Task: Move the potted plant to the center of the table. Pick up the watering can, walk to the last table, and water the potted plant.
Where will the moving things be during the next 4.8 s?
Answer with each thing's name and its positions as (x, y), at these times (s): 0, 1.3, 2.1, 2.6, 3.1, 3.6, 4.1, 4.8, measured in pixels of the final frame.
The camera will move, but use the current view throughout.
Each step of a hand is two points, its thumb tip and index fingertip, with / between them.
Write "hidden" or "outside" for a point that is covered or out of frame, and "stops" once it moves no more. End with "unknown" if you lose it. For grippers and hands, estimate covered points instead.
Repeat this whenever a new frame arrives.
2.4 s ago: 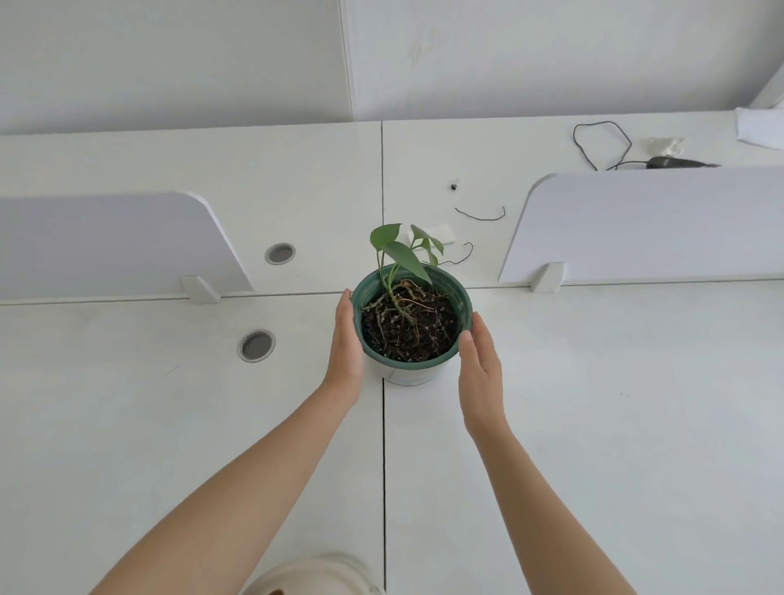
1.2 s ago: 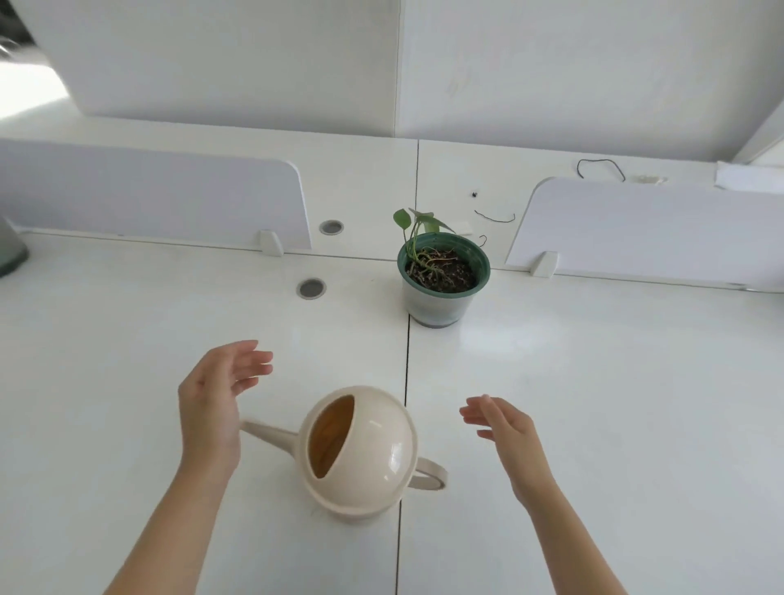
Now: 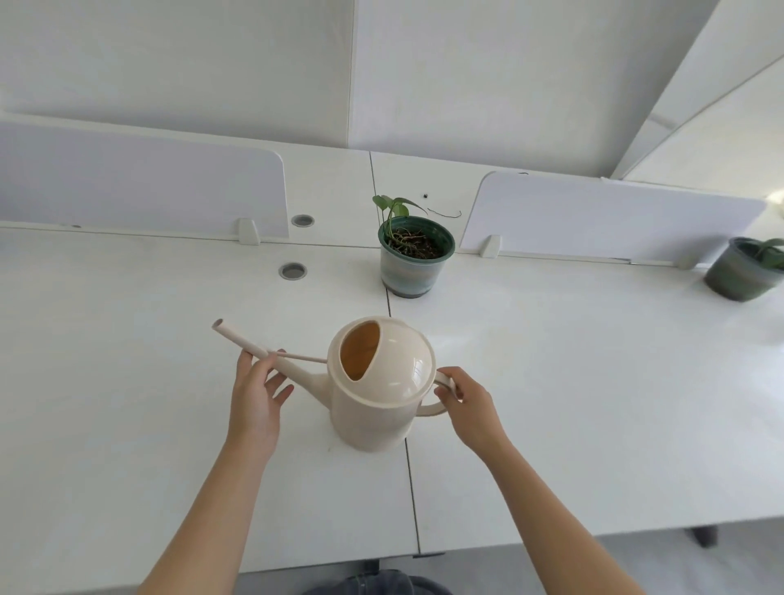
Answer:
cream watering can: (379, 382) outside outside outside outside outside outside outside
right hand: (442, 387)/(430, 380) outside outside outside outside outside outside outside

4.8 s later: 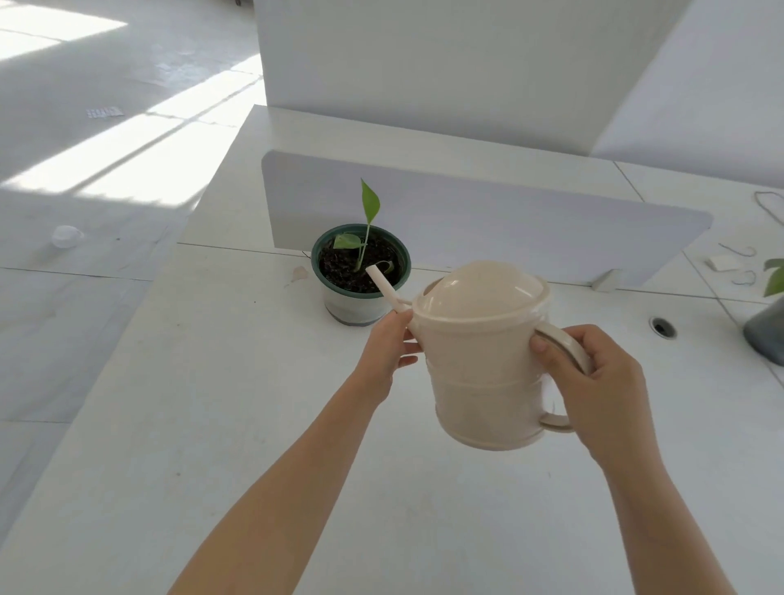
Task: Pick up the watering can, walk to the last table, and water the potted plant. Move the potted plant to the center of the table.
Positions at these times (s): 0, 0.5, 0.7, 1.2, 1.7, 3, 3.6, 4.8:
cream watering can: (484, 355) (486, 347) (459, 362) (405, 435) (352, 464) (331, 487) stops
left hand: (417, 309)/(432, 316) (424, 294)/(435, 304) (392, 311)/(404, 314) (308, 385)/(311, 373) (230, 456)/(225, 436) (290, 289)/(291, 276) (321, 244)/(322, 251) (317, 266)/(298, 258)
right hand: (538, 335)/(544, 354) (536, 334)/(543, 348) (509, 352)/(512, 361) (465, 452)/(467, 452) (415, 488)/(416, 492) (416, 308)/(408, 298) (399, 269)/(403, 253) (397, 254)/(406, 249)

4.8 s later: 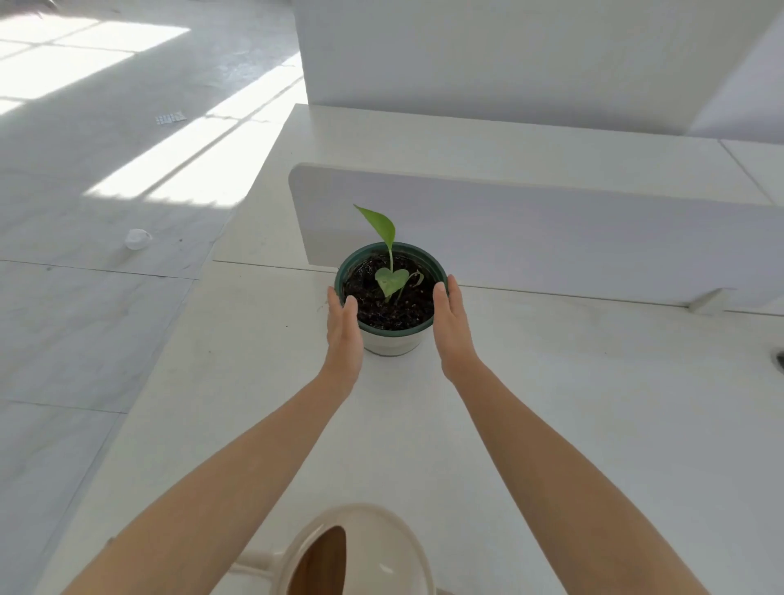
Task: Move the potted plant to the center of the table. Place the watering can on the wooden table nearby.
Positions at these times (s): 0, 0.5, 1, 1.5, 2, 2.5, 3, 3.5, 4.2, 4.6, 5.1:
cream watering can: (355, 556) (355, 556) (355, 556) (363, 546) (360, 565) outside outside hidden hidden hidden hidden
left hand: (347, 297)/(328, 284) (146, 448)/(187, 435) outside/(160, 583) (209, 554)/(222, 531) outside/(184, 585) (159, 590)/outside outside unknown
right hand: (439, 283)/(450, 273) (459, 432)/(447, 408) outside/(432, 572) outside outside outside unknown

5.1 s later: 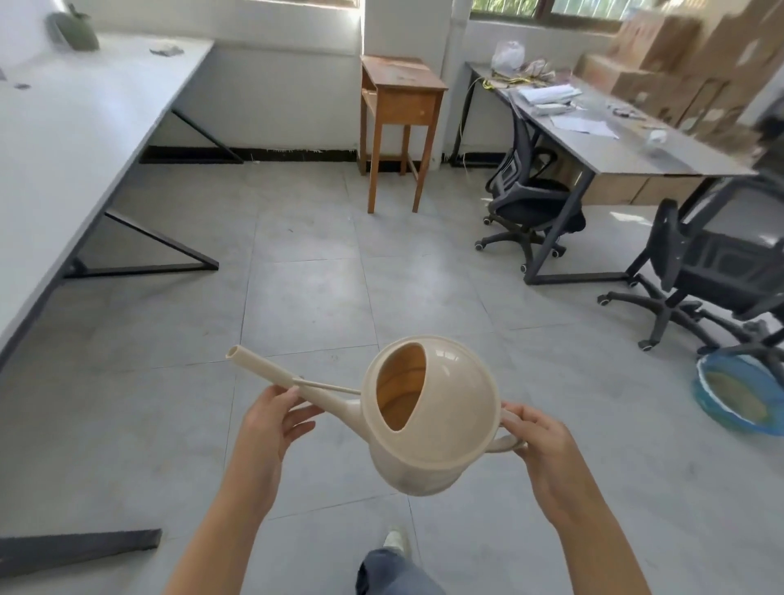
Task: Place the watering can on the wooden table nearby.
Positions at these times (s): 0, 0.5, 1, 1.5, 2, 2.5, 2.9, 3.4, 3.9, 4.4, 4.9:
cream watering can: (429, 413) (465, 270) (469, 178) (495, 143) (508, 108) (489, 87) (474, 75) (457, 64) (444, 55) (421, 49) (409, 41)
left hand: (294, 386)/(314, 384) (373, 260)/(387, 257) (409, 161)/(410, 164) (444, 132)/(448, 131) (468, 98)/(467, 97) (453, 80)/(453, 77) (441, 71)/(443, 69) (430, 61)/(430, 59) (420, 48)/(419, 48) (397, 40)/(396, 42) (384, 36)/(386, 34)
right hand: (495, 423)/(482, 422) (513, 256)/(503, 267) (503, 167)/(498, 180) (523, 133)/(517, 144) (532, 100)/(526, 103) (507, 76)/(502, 87) (490, 63)/(487, 71) (472, 56)/(470, 61) (457, 51)/(455, 54) (433, 49)/(430, 49) (420, 38)/(418, 37)

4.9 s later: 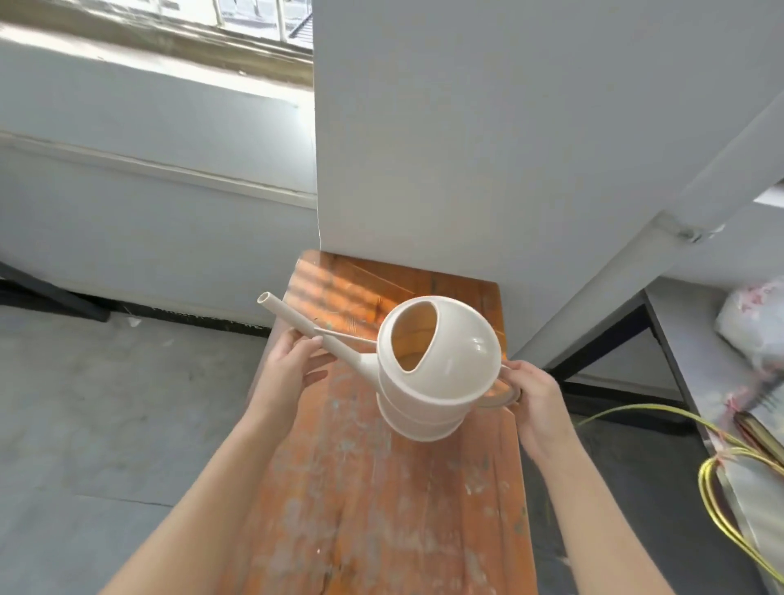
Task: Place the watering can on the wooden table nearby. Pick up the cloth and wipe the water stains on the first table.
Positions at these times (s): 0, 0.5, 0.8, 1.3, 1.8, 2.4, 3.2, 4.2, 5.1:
cream watering can: (435, 366) (426, 280) (425, 278) (422, 284) (422, 284) (422, 284) hidden hidden hidden
left hand: (318, 335)/(329, 327) (342, 261)/(345, 254) (338, 260)/(341, 252) (303, 320)/(318, 316) outside outside unknown
right hand: (493, 363)/(483, 366) (468, 272)/(463, 273) (465, 271)/(459, 270) (504, 331)/(497, 328) outside/(458, 587) outside outside outside outside

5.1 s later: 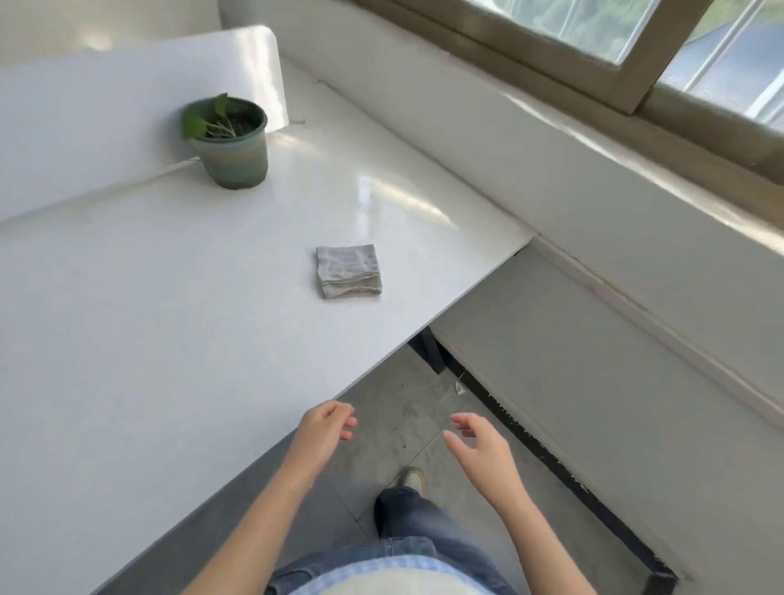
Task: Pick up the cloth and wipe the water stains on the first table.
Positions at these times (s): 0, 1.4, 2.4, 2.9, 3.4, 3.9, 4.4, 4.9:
gray cloth: (348, 270) (333, 248) (238, 214) (217, 241) (307, 161) (276, 202) (301, 261) (315, 258)
left hand: (348, 406)/(359, 415) (269, 291)/(250, 310) (259, 297)/(227, 300) (259, 295)/(227, 299) (259, 294)/(231, 300) (266, 294)/(249, 311) (269, 292)/(255, 310) (259, 295)/(232, 293)
right hand: (445, 429)/(447, 412) (339, 258)/(334, 254) (241, 231)/(225, 234) (231, 254)/(209, 265) (300, 169)/(290, 168) (273, 214)/(256, 214) (305, 274)/(287, 283) (315, 253)/(311, 260)

